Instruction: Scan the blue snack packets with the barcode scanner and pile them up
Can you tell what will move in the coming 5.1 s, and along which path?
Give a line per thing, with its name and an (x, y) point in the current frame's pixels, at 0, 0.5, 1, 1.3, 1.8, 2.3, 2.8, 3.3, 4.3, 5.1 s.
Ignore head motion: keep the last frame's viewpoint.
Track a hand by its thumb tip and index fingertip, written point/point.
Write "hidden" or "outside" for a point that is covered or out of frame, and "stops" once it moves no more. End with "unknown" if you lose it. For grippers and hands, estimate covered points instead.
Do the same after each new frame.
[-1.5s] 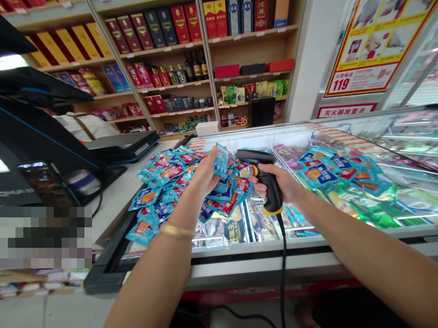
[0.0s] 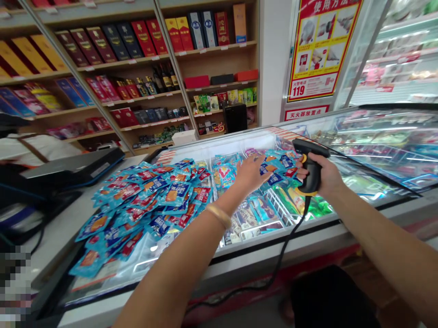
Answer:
black and yellow barcode scanner: (313, 164) (227, 169) (217, 183) (216, 184) (216, 185) (215, 188) (213, 194) (229, 178) (300, 162) (220, 178)
blue snack packet: hidden hidden (164, 184) (164, 184) (163, 182) (170, 169) (175, 173) (176, 165) (246, 165) hidden
left hand: (271, 173)/(265, 157) (177, 177)/(167, 162) (170, 191)/(158, 181) (169, 191)/(161, 183) (159, 177)/(165, 178) (160, 167)/(166, 169) (165, 170)/(169, 175) (167, 163)/(175, 170) (248, 167)/(245, 155) (177, 171)/(175, 172)
right hand: (305, 155)/(303, 159) (218, 157)/(219, 163) (208, 173)/(209, 179) (207, 176)/(208, 182) (206, 176)/(208, 181) (204, 179)/(206, 185) (199, 186)/(203, 191) (220, 169)/(220, 174) (291, 153)/(290, 157) (212, 168)/(212, 174)

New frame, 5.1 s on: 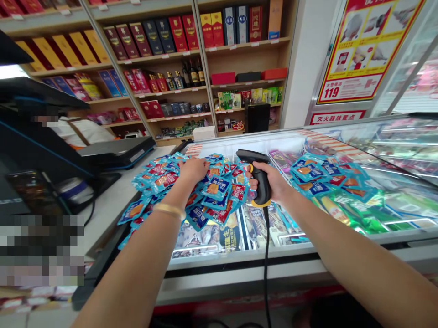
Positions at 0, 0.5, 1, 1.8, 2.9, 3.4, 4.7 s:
black and yellow barcode scanner: (259, 175) (259, 179) (259, 181) (257, 185) (306, 174) (391, 181) (311, 195)
blue snack packet: (213, 169) (245, 192) (284, 217) (284, 217) (284, 217) hidden (258, 168)
blue snack packet: hidden (218, 189) (223, 186) (207, 169) (244, 158) (317, 169) hidden
left hand: (208, 163)/(205, 164) (212, 161)/(215, 161) (230, 190)/(220, 173) (197, 156)/(201, 169) (237, 153)/(238, 163) (321, 169)/(319, 165) (264, 178)/(257, 170)
right hand: (252, 164)/(251, 170) (250, 166)/(249, 173) (250, 171)/(249, 177) (247, 174)/(245, 181) (296, 161)/(293, 166) (381, 168)/(375, 172) (302, 182)/(296, 187)

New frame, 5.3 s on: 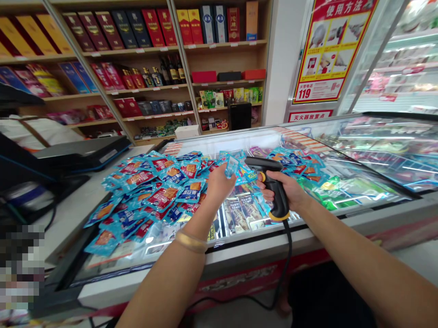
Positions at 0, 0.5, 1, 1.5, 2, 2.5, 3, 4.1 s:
black and yellow barcode scanner: (274, 185) (275, 184) (328, 165) (324, 165) (233, 163) (233, 171) (232, 173) (241, 165)
blue snack packet: (233, 168) (233, 166) (283, 164) hidden hidden hidden hidden hidden
blue snack packet: hidden hidden hidden hidden (189, 168) (180, 169) (181, 164) hidden
left hand: (232, 175)/(233, 172) (231, 173)/(233, 167) (282, 164)/(272, 151) (274, 169)/(267, 150) (192, 177)/(180, 157) (188, 170)/(174, 147) (176, 162)/(180, 158) unknown
right hand: (265, 174)/(262, 179) (266, 172)/(263, 178) (325, 154)/(320, 158) (319, 157)/(316, 159) (225, 152)/(225, 158) (225, 161)/(224, 167) (224, 163)/(222, 169) (236, 156)/(234, 161)

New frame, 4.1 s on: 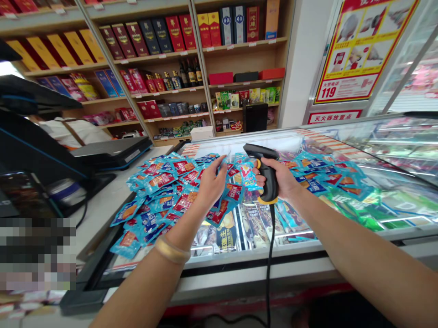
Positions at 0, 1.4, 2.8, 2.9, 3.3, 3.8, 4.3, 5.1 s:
black and yellow barcode scanner: (267, 170) (272, 164) (262, 181) (262, 181) (272, 171) (337, 157) (325, 161) (257, 173)
blue snack packet: hidden (210, 173) (220, 163) (220, 163) (226, 159) (292, 165) (290, 171) (290, 171)
right hand: (261, 160)/(258, 166) (265, 153)/(264, 160) (254, 170)/(253, 177) (253, 171)/(253, 177) (265, 161)/(262, 167) (333, 145)/(327, 150) (319, 150)/(314, 156) (250, 163)/(248, 169)

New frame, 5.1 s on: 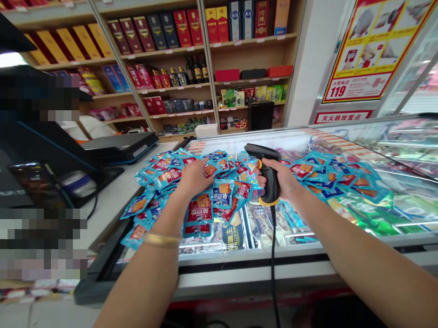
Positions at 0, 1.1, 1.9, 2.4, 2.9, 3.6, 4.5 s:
black and yellow barcode scanner: (268, 170) (269, 177) (353, 161) (363, 158) (309, 160) (273, 174) (274, 177)
blue snack packet: (209, 169) (216, 158) (295, 164) (306, 165) hidden hidden hidden
blue snack packet: hidden hidden hidden hidden hidden (208, 168) (221, 157)
left hand: (211, 176)/(209, 159) (212, 153)/(217, 160) (298, 167)/(291, 156) (313, 166)/(301, 154) (234, 162)/(227, 149) (209, 168)/(199, 158) (219, 165)/(220, 168)
right hand: (261, 160)/(259, 166) (261, 166)/(259, 173) (347, 149)/(341, 154) (361, 146)/(352, 151) (304, 148)/(298, 155) (267, 162)/(265, 168) (264, 167)/(262, 173)

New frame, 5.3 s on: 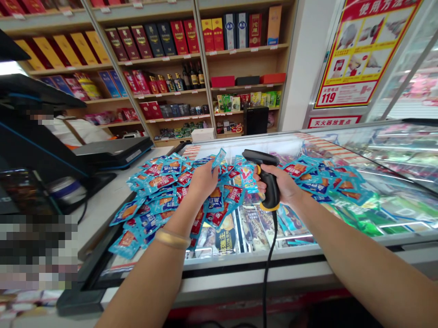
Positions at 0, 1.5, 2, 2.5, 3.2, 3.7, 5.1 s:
black and yellow barcode scanner: (268, 176) (274, 166) (263, 174) (261, 182) (258, 187) (273, 175) (302, 168)
blue snack packet: hidden (212, 170) (209, 161) (211, 164) (207, 162) (218, 161) hidden
left hand: (216, 167)/(217, 165) (215, 175)/(209, 166) (216, 164)/(210, 155) (202, 159)/(212, 160) (198, 154)/(209, 158) (222, 157)/(220, 153) (221, 168)/(217, 156)
right hand: (261, 166)/(259, 172) (267, 156)/(265, 162) (256, 165)/(255, 170) (251, 173)/(250, 179) (247, 179)/(249, 185) (265, 165)/(262, 171) (295, 157)/(292, 163)

